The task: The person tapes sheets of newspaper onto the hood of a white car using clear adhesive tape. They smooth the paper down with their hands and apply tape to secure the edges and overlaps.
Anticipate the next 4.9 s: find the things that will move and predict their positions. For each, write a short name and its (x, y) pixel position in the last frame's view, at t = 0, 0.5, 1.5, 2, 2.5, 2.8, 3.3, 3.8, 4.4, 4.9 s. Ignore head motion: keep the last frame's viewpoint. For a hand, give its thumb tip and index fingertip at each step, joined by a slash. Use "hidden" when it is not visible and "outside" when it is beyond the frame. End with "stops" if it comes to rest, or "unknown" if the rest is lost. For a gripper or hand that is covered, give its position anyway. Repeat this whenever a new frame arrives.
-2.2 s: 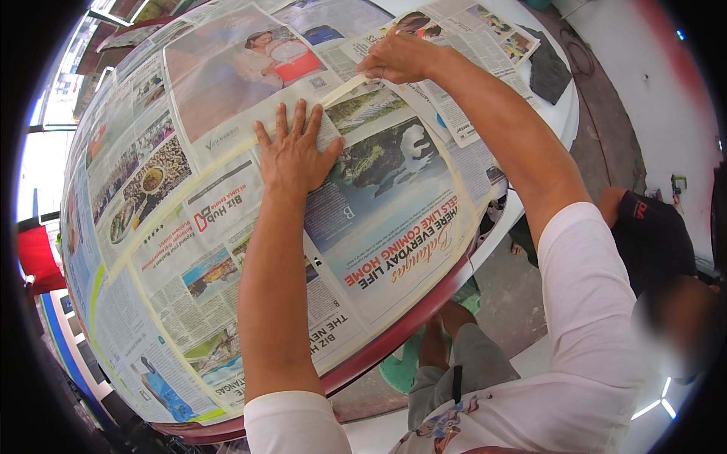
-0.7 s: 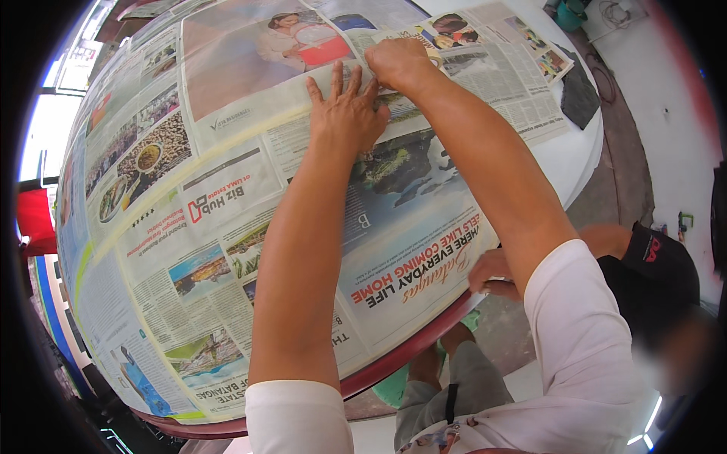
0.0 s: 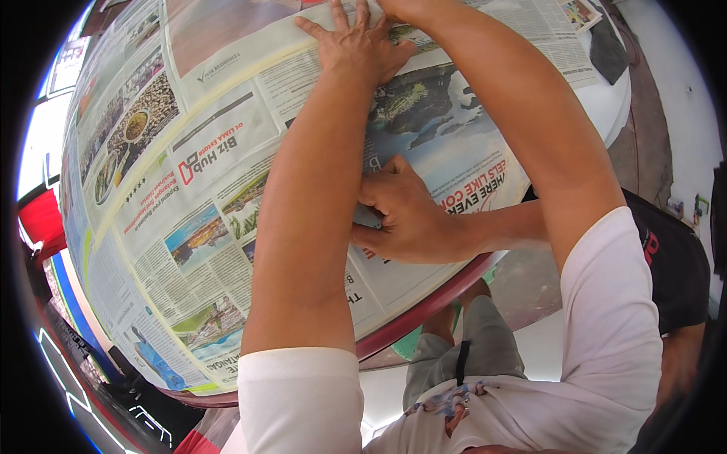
roll of masking tape: hidden hidden (601, 85) (616, 217) (591, 253) (582, 270) (581, 297) (534, 351) (468, 339) (451, 301)
right hand: (387, 8)/(385, 2) (396, 6)/(399, 4) (618, 70)/(614, 54) (635, 215)/(635, 192) (612, 247)/(614, 223) (601, 262)/(604, 235) (591, 294)/(607, 258) (520, 375)/(585, 307) (456, 342)/(443, 312) (399, 256)/(380, 243)

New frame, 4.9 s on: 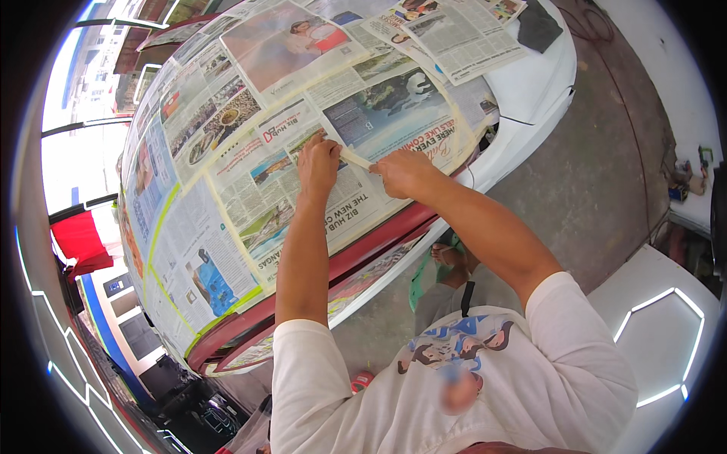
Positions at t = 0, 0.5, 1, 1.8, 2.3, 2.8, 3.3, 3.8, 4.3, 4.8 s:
roll of masking tape: (425, 198) (414, 182) (402, 168) (402, 167) (480, 219) (535, 261) (548, 266) (549, 260) (552, 262) (558, 261)
left hand: (338, 149)/(336, 147) (348, 163)/(345, 132) (360, 189)/(364, 158) (368, 187)/(368, 161) (411, 216)/(416, 187) (366, 171)/(341, 146) unknown
right hand: (390, 177)/(380, 176) (386, 177)/(385, 176) (389, 164)/(395, 170) (373, 181)/(376, 178) (515, 216)/(518, 222) (536, 243)/(535, 248) (547, 243)/(545, 241) (548, 242)/(545, 242) (550, 242)/(548, 245) (557, 239)/(555, 243)

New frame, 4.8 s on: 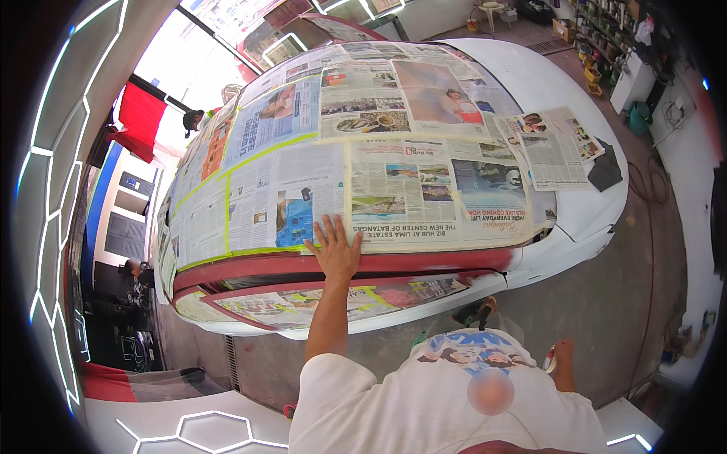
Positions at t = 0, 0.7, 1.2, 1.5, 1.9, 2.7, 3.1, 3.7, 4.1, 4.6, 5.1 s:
roll of masking tape: (551, 360) (550, 353) (543, 357) (543, 350) (546, 344) (550, 338) (549, 335) hidden hidden hidden (556, 345)
right hand: (557, 341)/(555, 344) (561, 336)/(558, 339) (553, 337)/(551, 340) (551, 331)/(549, 333) (553, 323)/(550, 327) (556, 324)/(553, 325) (553, 323)/(551, 328) (554, 321)/(555, 325) (557, 319)/(556, 324) (558, 324)/(557, 327) (559, 329)/(558, 331)

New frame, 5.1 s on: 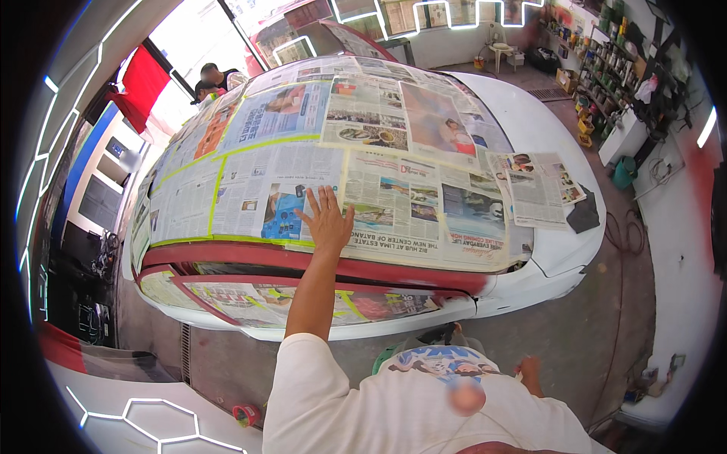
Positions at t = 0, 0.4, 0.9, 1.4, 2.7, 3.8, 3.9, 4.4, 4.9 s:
roll of masking tape: (519, 375) (521, 414) (493, 422) (489, 421) (469, 437) (492, 413) (493, 413) (510, 400) (507, 397)
left hand: (350, 207)/(325, 189) (336, 157)/(318, 146) (386, 164)/(369, 145) (444, 180)/(430, 163) (500, 198)/(495, 181) (449, 242)/(446, 218) (452, 241)/(449, 218) (416, 235)/(405, 208) (379, 239)/(369, 214)
right hand: (524, 359)/(522, 361) (530, 395)/(529, 394) (504, 406)/(504, 405) (501, 409)/(501, 407) (482, 426)/(480, 425) (505, 401)/(501, 401) (504, 400)/(500, 401) (521, 388)/(517, 390) (517, 386)/(514, 388)

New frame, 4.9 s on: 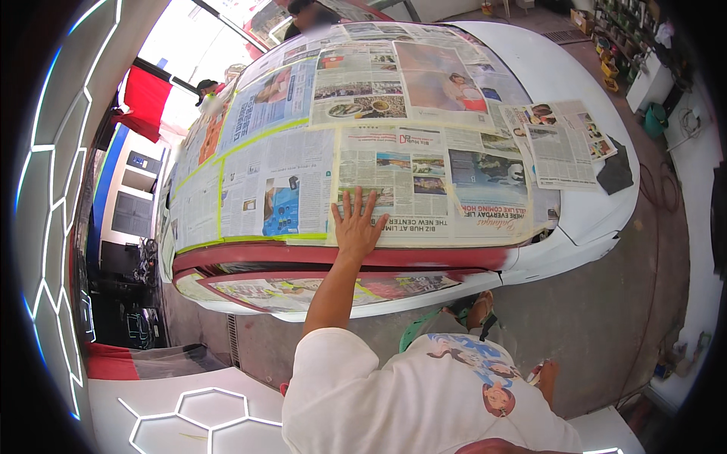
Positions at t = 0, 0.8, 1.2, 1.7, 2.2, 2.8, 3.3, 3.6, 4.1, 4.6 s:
roll of masking tape: (535, 373) hidden hidden hidden (558, 273) (550, 264) (556, 294) (553, 308) (544, 322) (540, 356)
left hand: (385, 217)/(372, 192) (382, 215)/(361, 196) (383, 215)/(361, 195) (385, 211)/(362, 192) (385, 213)/(363, 194) (377, 211)/(358, 194) (304, 239)/(294, 237) (301, 240)/(290, 238) (391, 224)/(384, 198) (413, 225)/(405, 198)
right hand: (546, 362)/(542, 364) (555, 344)/(553, 347) (550, 348)/(551, 352) (567, 317)/(578, 315) (561, 265)/(579, 255) (558, 255)/(571, 244) (564, 284)/(576, 275) (560, 301)/(573, 293) (558, 312)/(567, 308) (556, 347)/(562, 345)

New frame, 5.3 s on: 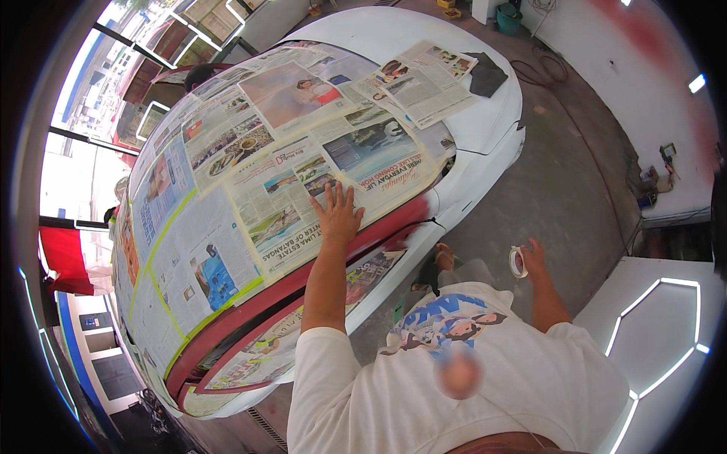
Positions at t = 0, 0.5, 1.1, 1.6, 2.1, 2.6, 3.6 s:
roll of masking tape: (518, 262) (534, 312) (527, 295) (527, 302) (523, 288) (523, 275) (426, 113)
left hand: (362, 209)/(348, 186) (394, 190)/(383, 168) (390, 189)/(381, 173) (386, 189)/(377, 169) (359, 194)/(341, 175) (362, 197)/(350, 176) (318, 258)/(294, 245)
right hand: (523, 248)/(528, 239) (539, 299)/(545, 293) (531, 284)/(535, 276) (530, 290)/(534, 283) (525, 277)/(529, 269) (534, 262)/(533, 257) (409, 132)/(410, 119)

